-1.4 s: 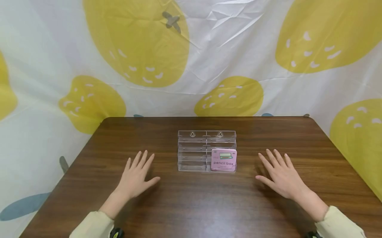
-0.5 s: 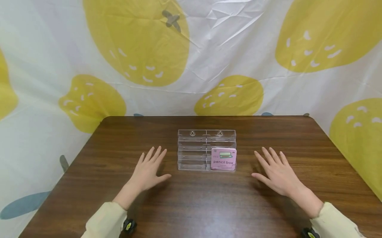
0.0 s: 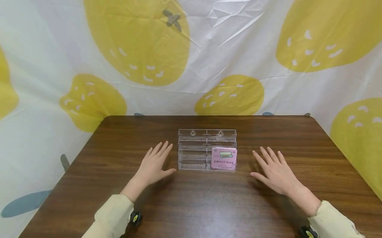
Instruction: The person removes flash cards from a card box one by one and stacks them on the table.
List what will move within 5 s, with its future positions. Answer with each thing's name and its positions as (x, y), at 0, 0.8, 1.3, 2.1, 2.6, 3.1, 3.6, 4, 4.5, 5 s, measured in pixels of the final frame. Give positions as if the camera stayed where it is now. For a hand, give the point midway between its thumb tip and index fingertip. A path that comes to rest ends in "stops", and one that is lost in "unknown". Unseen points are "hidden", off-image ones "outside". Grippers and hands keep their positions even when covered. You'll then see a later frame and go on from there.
pink pencil box flash card: (224, 159) (224, 159) (224, 159) (224, 159) (224, 159) (224, 158) (225, 153) (226, 151) (224, 160) (217, 175)
left hand: (177, 155) (183, 150) stops
right hand: (251, 160) (245, 157) (235, 151) (230, 152) (231, 151) (232, 148) (234, 144) (236, 143) (234, 149) (226, 159)

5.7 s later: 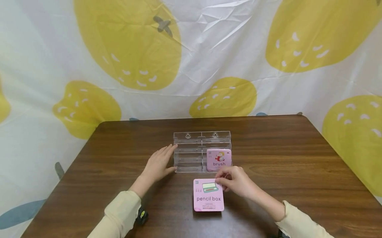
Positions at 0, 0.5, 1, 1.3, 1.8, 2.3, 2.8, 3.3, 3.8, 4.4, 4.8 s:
pink pencil box flash card: (208, 195) (207, 201) (204, 207) stops
right hand: (216, 178) (214, 183) (212, 189) (212, 190) (213, 191) (212, 191) (211, 191) (213, 188) (217, 181) (224, 161) (226, 157)

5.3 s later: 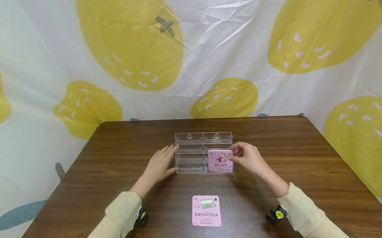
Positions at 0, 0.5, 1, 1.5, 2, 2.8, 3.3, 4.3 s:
pink brush flash card: (220, 161) (220, 161) (220, 161) (221, 159) (221, 157) (222, 151) (221, 151) (215, 163)
right hand: (230, 152) (229, 153) (228, 152) (230, 149) (231, 147) (233, 140) (232, 141) (227, 150)

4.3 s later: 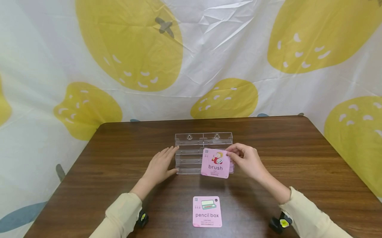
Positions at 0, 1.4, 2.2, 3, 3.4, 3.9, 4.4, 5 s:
pink brush flash card: (215, 163) (207, 199) (207, 210) (207, 213) (208, 213) stops
right hand: (227, 151) (216, 181) (216, 191) (216, 194) (217, 194) (217, 190) (222, 179) (227, 160)

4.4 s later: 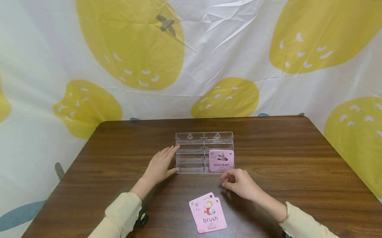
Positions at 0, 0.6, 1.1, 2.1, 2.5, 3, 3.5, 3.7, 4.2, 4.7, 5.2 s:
pink marker flash card: (221, 161) (221, 161) (221, 161) (222, 161) (222, 157) (221, 154) (216, 161) (215, 164) (210, 180) (208, 187) (207, 199)
right hand: (223, 178) (227, 160) (231, 151) (230, 151) (232, 147) (232, 144) (228, 150) (226, 153) (220, 165) (217, 171) (215, 181)

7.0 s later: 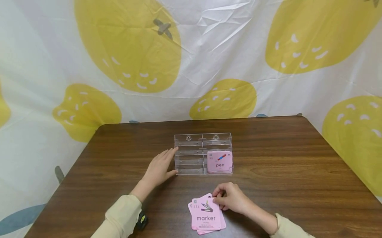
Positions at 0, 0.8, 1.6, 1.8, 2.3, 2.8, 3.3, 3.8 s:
right hand: (214, 195) (224, 180) (232, 160) (233, 156) (230, 155) (229, 154) (226, 152) (229, 150)

